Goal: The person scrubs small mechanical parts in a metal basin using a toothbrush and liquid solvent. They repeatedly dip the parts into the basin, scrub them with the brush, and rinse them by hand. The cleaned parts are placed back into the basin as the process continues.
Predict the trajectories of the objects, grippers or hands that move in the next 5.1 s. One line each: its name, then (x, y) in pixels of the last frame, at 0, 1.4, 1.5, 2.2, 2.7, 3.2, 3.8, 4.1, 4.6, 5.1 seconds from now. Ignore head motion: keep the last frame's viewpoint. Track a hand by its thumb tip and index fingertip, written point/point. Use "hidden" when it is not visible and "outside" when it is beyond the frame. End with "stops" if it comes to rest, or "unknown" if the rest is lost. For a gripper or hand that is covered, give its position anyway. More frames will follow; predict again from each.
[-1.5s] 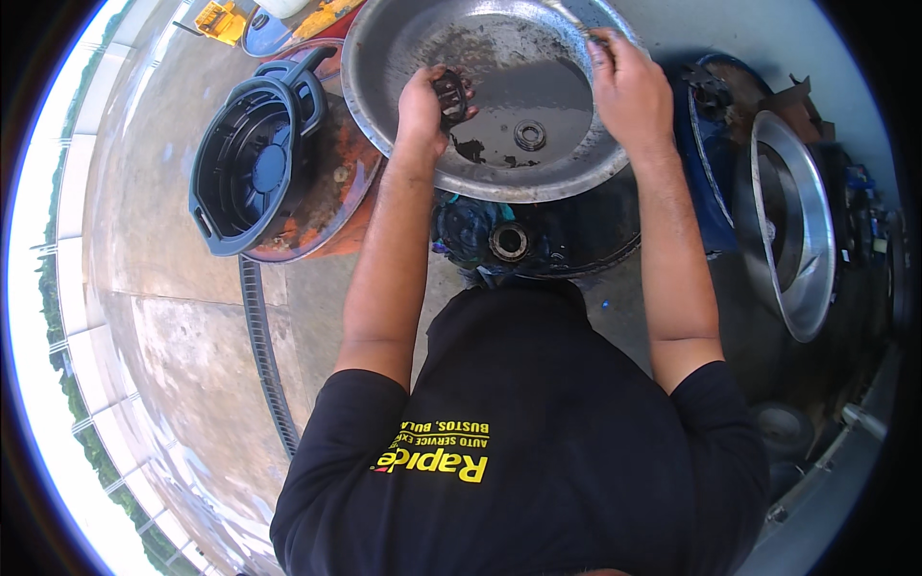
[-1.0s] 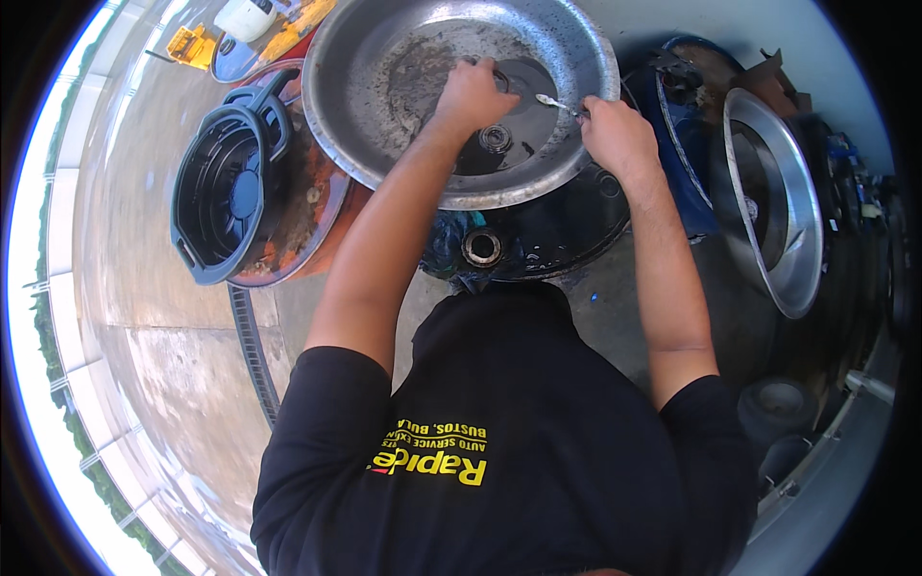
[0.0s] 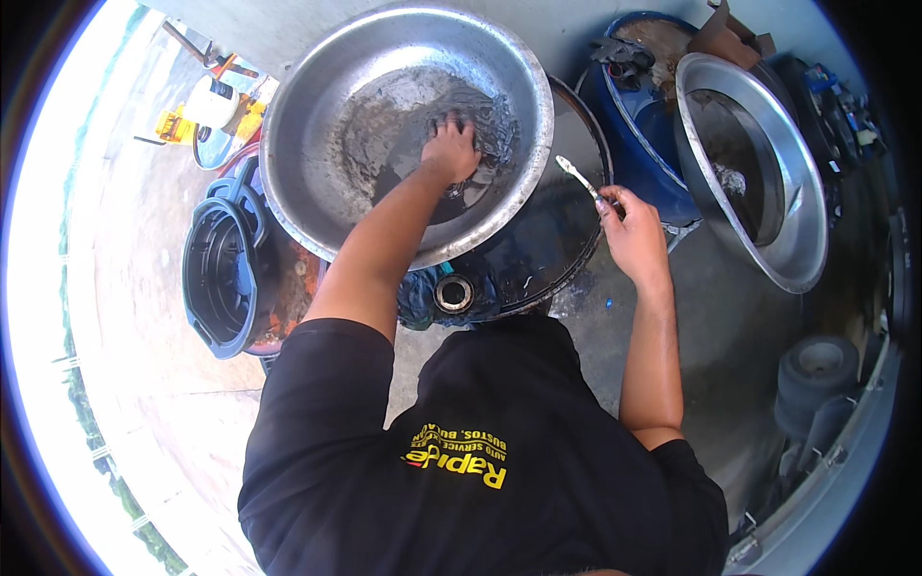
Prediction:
white toothbrush: (588, 184) (586, 189) (585, 190) (595, 185) (591, 186) (590, 186) (583, 175) (533, 146) (456, 173) (429, 173)
black ring-shaped parts: (458, 130) (460, 112) (447, 83) (523, 107) (510, 128) (512, 149) (488, 137) (455, 137) (406, 142) (379, 138)
left hand: (482, 155)/(477, 122) (475, 125)/(452, 90) (461, 83)/(441, 69) (518, 107)/(508, 109) (517, 120)/(511, 135) (512, 130)/(516, 138) (460, 122)/(481, 128) (423, 126)/(440, 135) (371, 128)/(411, 109) (341, 135)/(364, 106)
right hand: (600, 203)/(602, 196) (604, 206)/(606, 197) (603, 207)/(605, 198) (610, 205)/(611, 196) (607, 206)/(609, 198) (605, 206)/(606, 198) (598, 195)/(599, 188) (548, 172)/(549, 164) (480, 193)/(484, 187) (452, 198)/(457, 185)

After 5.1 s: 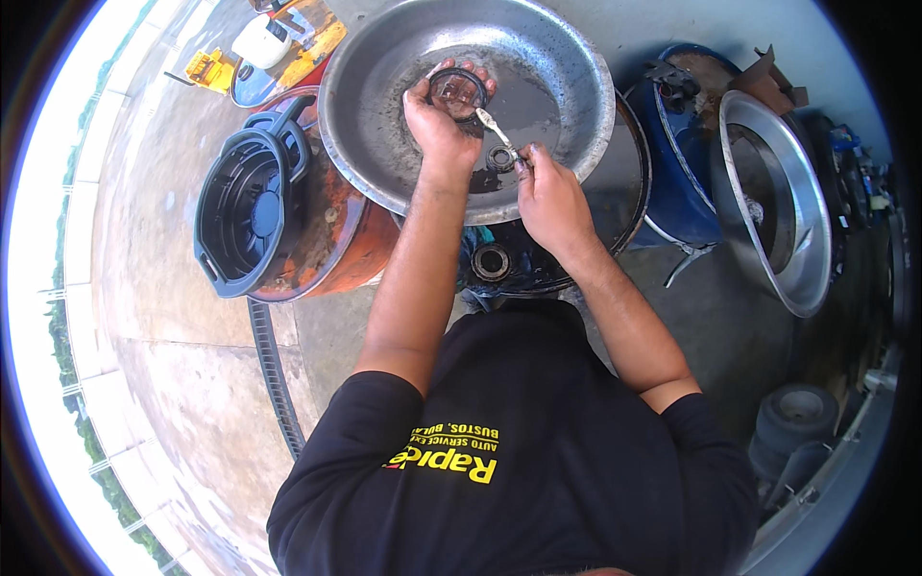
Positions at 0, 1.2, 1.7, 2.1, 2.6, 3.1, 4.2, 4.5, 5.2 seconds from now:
white toothbrush: (503, 137) (500, 90) (472, 104) (478, 96) (465, 133) (495, 118) (485, 128) (491, 122) (538, 120)
black ring-shaped parts: (457, 95) (470, 101) (469, 97) (463, 96) (444, 95) (432, 93) (429, 101) (434, 106) (441, 110)
left hand: (421, 84)/(450, 62) (420, 68)/(475, 65) (382, 68)/(479, 58) (371, 73)/(476, 54) (359, 71)/(454, 50) (402, 69)/(443, 47) (399, 81)/(436, 61) (403, 84)/(440, 66) (439, 95)/(437, 98)
right hand: (521, 164)/(525, 154) (527, 116)/(529, 98) (503, 135)/(502, 115) (501, 126)/(501, 111) (496, 160)/(489, 139) (529, 142)/(521, 118) (511, 149)/(511, 130) (512, 144)/(516, 126) (556, 139)/(560, 127)

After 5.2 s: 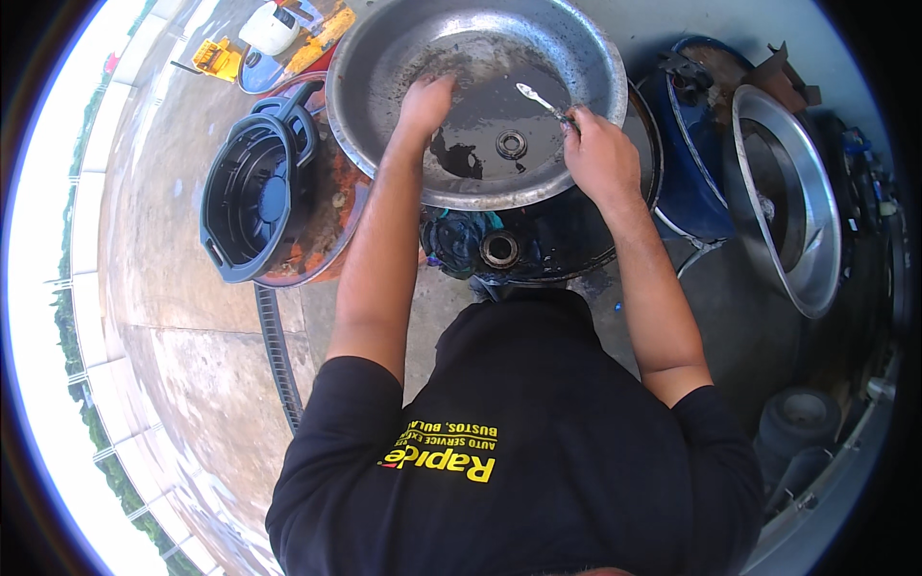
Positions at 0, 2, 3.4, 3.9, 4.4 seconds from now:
white toothbrush: (549, 107) (487, 123) (489, 127) (509, 105) (504, 100)
black ring-shaped parts: (451, 95) (475, 105) (456, 88) (458, 90) (462, 93)
left hand: (449, 80)/(447, 84) (455, 81)/(491, 81) (430, 65)/(463, 53) (426, 71)/(462, 54) (434, 70)/(470, 59)
right hand: (568, 125)/(572, 114) (506, 141)/(504, 128) (511, 157)/(507, 133) (525, 133)/(527, 108) (521, 129)/(522, 109)

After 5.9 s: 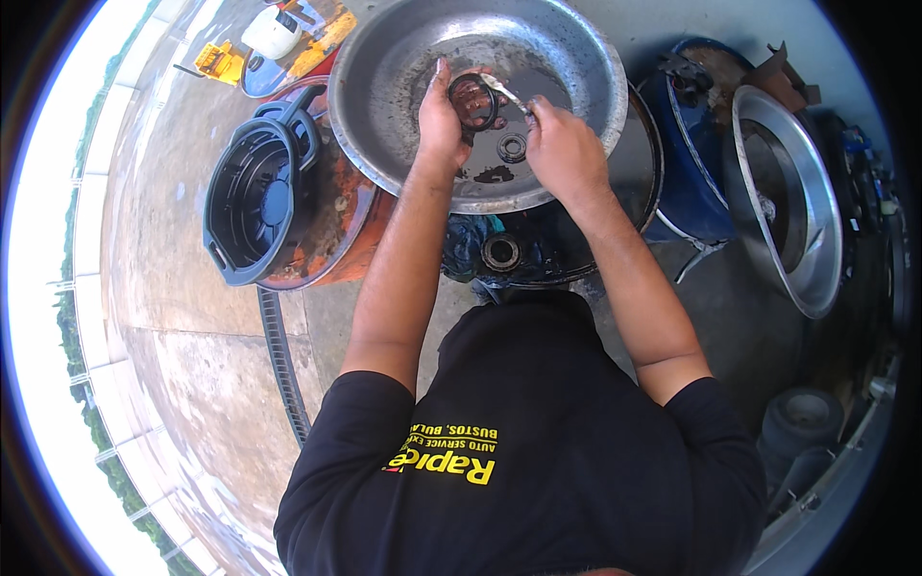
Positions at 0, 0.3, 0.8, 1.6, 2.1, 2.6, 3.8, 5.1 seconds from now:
white toothbrush: (516, 99) (520, 114) (488, 111) (521, 101) (520, 106) (520, 106) (579, 145) (587, 148)
black ring-shaped parts: (473, 102) (472, 106) (476, 108) (464, 103) (470, 106) (468, 109) (482, 182) (482, 147)
left hand: (440, 62)/(489, 74) (447, 67)/(483, 73) (450, 70)/(491, 76) (440, 70)/(475, 71) (446, 71)/(482, 75) (449, 75)/(480, 79) (493, 189)/(483, 179) (489, 162)/(488, 152)
right hand: (532, 123)/(533, 101) (539, 138)/(541, 121) (509, 134)/(509, 121) (548, 131)/(544, 106) (541, 133)/(540, 112) (544, 131)/(543, 110) (597, 163)/(595, 155) (604, 167)/(604, 159)

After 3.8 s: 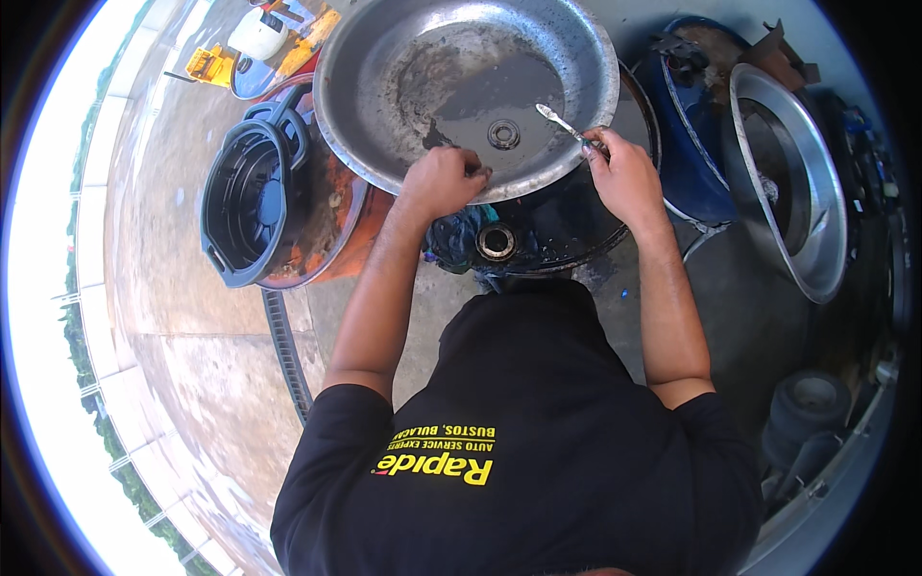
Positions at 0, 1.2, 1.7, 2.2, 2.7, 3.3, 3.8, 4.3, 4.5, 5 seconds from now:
white toothbrush: (571, 130) (579, 132) (580, 133) (576, 139) (565, 149) (575, 174) (592, 168) (625, 172) (559, 132) (515, 112)
black ring-shaped parts: (474, 171) (473, 137) (467, 140) (439, 146) (321, 220) (354, 191) stops
small round metal bearing: (503, 134) (503, 134) (503, 134) (503, 134) (503, 134) (503, 134) (524, 132) (498, 116) (491, 106) (491, 105)
left hand: (485, 178)/(474, 169) (480, 151)/(479, 141) (477, 157)/(478, 147) (425, 177)/(435, 156) (325, 240)/(323, 224) (343, 198)/(331, 190) (508, 142)/(525, 125) (505, 99)/(515, 104) (483, 74)/(509, 100) (457, 61)/(505, 91)
right hand: (590, 147)/(588, 139) (597, 151)/(597, 143) (597, 151)/(597, 143) (594, 157)/(594, 150) (588, 169)/(585, 158) (593, 187)/(592, 177) (612, 187)/(612, 177) (635, 189)/(635, 179) (578, 155)/(573, 138) (532, 146)/(525, 124)

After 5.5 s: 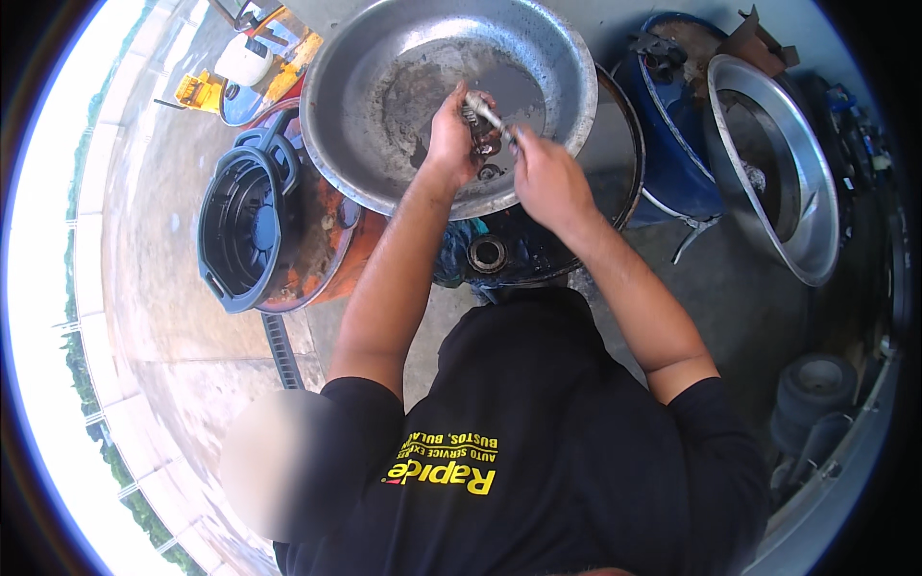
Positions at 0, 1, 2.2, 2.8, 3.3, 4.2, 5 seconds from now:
white toothbrush: (498, 124) (464, 126) (471, 125) (575, 150) (553, 138) (575, 164) (628, 208)
small round metal bearing: (474, 118) (461, 109) (451, 109) (455, 135) (475, 116) hidden (408, 52)
left hand: (452, 82)/(486, 101) (435, 92)/(472, 92) (426, 87)/(468, 91) (448, 144)/(450, 118) (473, 136)/(482, 99) (413, 134)/(403, 116) (409, 61)/(397, 42)
right hand: (517, 156)/(514, 135) (488, 150)/(483, 128) (497, 147)/(496, 133) (590, 165)/(590, 158) (573, 159)/(571, 149) (592, 180)/(591, 171) (637, 226)/(634, 217)

